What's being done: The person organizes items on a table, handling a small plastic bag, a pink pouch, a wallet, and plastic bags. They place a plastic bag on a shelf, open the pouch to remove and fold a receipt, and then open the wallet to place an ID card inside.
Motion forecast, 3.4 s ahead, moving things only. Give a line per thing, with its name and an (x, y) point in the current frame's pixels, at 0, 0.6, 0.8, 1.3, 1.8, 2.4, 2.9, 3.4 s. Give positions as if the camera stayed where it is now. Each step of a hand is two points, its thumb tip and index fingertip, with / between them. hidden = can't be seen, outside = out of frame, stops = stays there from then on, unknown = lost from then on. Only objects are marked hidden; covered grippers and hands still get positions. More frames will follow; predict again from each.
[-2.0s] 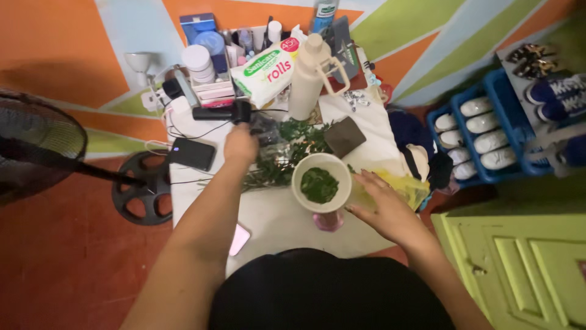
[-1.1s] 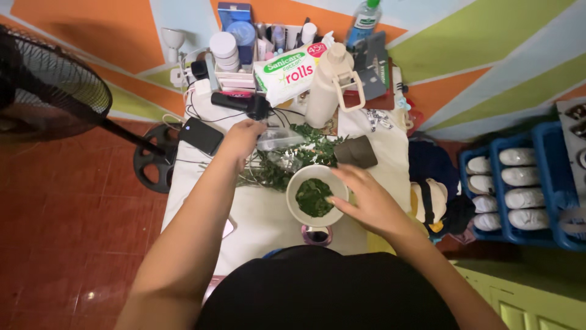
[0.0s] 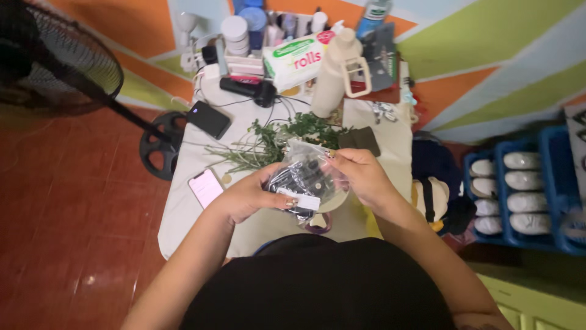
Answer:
clear zip bag with black items: (302, 182) (335, 230) (360, 209) (427, 210) (521, 197) outside outside outside
left hand: (289, 204)/(298, 171) (326, 242)/(345, 213) (362, 211)/(372, 192) (428, 197)/(439, 177) (518, 192)/(525, 161) outside outside outside
right hand: (333, 157)/(325, 168) (364, 217)/(356, 221) (410, 206)/(402, 197) (421, 239)/(445, 196) (522, 218)/(535, 188) outside outside outside

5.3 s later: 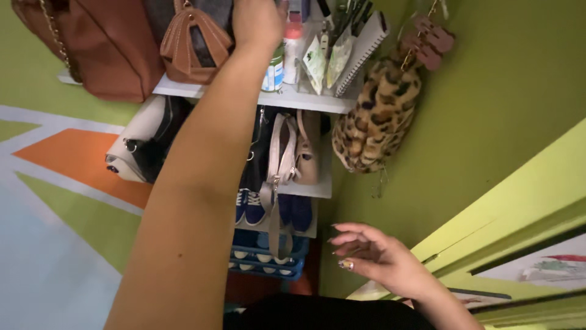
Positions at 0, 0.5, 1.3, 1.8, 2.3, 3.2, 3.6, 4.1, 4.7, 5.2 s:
pale pink zippered pouch: (282, 148) (282, 148) (282, 148) (279, 145) (271, 190) (223, 246) (216, 260) outside outside outside
right hand: (350, 266)/(339, 229) (354, 280)/(341, 243) (325, 248)/(327, 223) (307, 231)/(311, 210) (306, 230)/(309, 203) (227, 283)/(217, 269) (219, 281)/(207, 268) outside outside outside

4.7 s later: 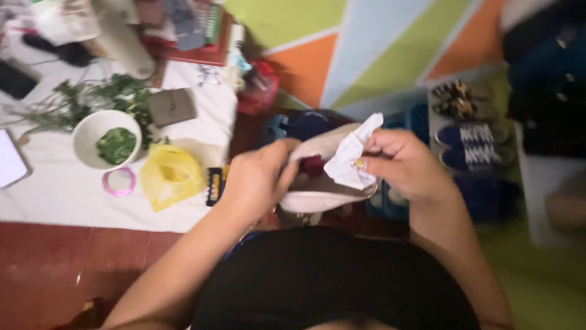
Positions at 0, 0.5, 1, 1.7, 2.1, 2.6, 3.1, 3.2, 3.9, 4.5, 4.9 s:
pale pink zippered pouch: (320, 174) (170, 206) (160, 231) (137, 216) (130, 194) outside stops
white receipt with blue stripe: (353, 154) (243, 167) (241, 146) (223, 126) (212, 115) (177, 149) (145, 176) (144, 177) (157, 174) (144, 163) (160, 168)
yellow plastic bag: (170, 174) (170, 174) (170, 174) (158, 157) (37, 157) stops
left hand: (297, 162)/(297, 147) (207, 203)/(205, 192) (183, 239)/(189, 233) (169, 228)/(168, 217) (150, 201)/(144, 191) (151, 184)/(128, 167) (119, 178)/(129, 172) (118, 180)/(124, 171) (137, 186)/(141, 168) (108, 177)/(105, 163) (83, 180)/(81, 167)
right hand: (361, 165)/(352, 157) (250, 171)/(238, 162) (240, 150)/(233, 149) (209, 149)/(218, 148) (199, 107)/(202, 106) (182, 146)/(166, 128) (155, 159)/(146, 153) (159, 156)/(152, 155) (178, 163)/(184, 162) (169, 163)/(180, 158) (174, 162)/(186, 155)

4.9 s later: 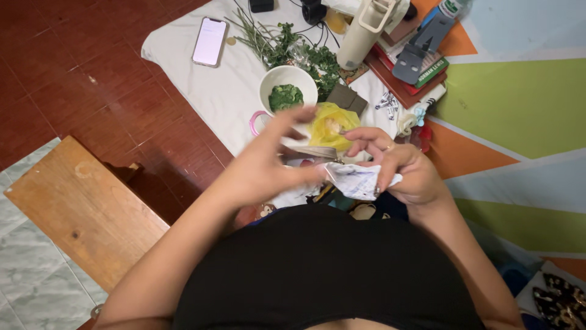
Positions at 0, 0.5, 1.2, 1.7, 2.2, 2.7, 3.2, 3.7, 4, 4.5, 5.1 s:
white receipt with blue stripe: (357, 180) (329, 171) (322, 153) (309, 152) (323, 159) (316, 151) (316, 145) (315, 157) (325, 171) (332, 146) (335, 152)
left hand: (306, 141)/(308, 129) (325, 139)/(327, 143) (315, 126)/(303, 130) (297, 102)/(284, 111) (305, 199)/(331, 99) (294, 116)/(295, 107) (306, 98)/(298, 103) (312, 109)/(292, 122) (332, 127)/(327, 128) (324, 150)/(314, 119) (316, 169)/(325, 144)
right hand: (373, 187)/(389, 191) (374, 201)/(376, 202) (354, 150)/(336, 128) (342, 183)/(333, 159) (353, 156)/(349, 140) (342, 172)/(333, 158) (346, 182)/(334, 171) (346, 194)/(335, 191) (342, 172)/(330, 166) (344, 149)/(332, 144) (352, 153)/(339, 149)

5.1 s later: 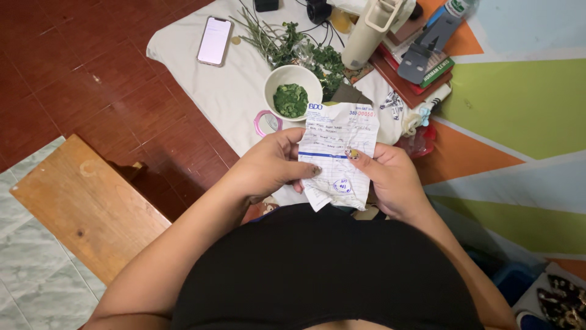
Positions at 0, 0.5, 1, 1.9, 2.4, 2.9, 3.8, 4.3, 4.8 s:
pale pink zippered pouch: (250, 190) (250, 190) (250, 190) (250, 190) (250, 190) (334, 168) (327, 169) (321, 174) (316, 178)
white receipt with blue stripe: (337, 154) (326, 153) (294, 143) (372, 174) (431, 180) hidden hidden hidden hidden
left hand: (318, 172)/(327, 146) (302, 166)/(311, 141) (266, 158)/(273, 135) (363, 190)/(371, 165) (333, 164)/(327, 151) (322, 212)/(310, 191) (300, 198)/(286, 172) (294, 197)/(281, 172) (297, 205)/(280, 171)
right hand: (354, 155)/(341, 151) (351, 149)/(335, 144) (322, 139)/(308, 129) (357, 176)/(354, 153) (436, 168)/(433, 173) (415, 131)/(401, 128) (398, 131)/(398, 130) (412, 150)/(423, 138) (417, 139)/(424, 129)

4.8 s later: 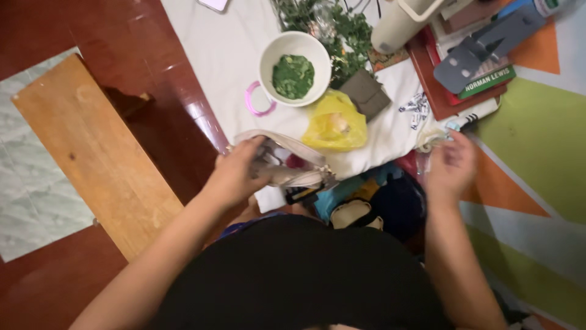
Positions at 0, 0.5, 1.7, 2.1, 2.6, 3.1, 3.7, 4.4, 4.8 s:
pale pink zippered pouch: (282, 161) (257, 151) (240, 152) (219, 141) (219, 141) (219, 141) (265, 156) (259, 153) (240, 146)
small white paper slip: hidden hidden (281, 157) (266, 157) (262, 158) (248, 166) (239, 158) (231, 151) hidden
left hand: (269, 178)/(262, 137) (257, 181)/(257, 130) (249, 178)/(259, 138) (252, 166)/(264, 163) (242, 171)/(247, 168) (242, 176)/(243, 162) (235, 184)/(240, 176) (234, 152)/(232, 148) (222, 143)/(230, 143)
right hand: (432, 144)/(445, 135) (251, 156)/(250, 149) (291, 157)/(293, 149) (284, 157)/(283, 154) (288, 150)/(285, 150) (277, 154)/(274, 155) (290, 161)/(290, 150) (263, 163)/(267, 161) (287, 157)/(276, 152)

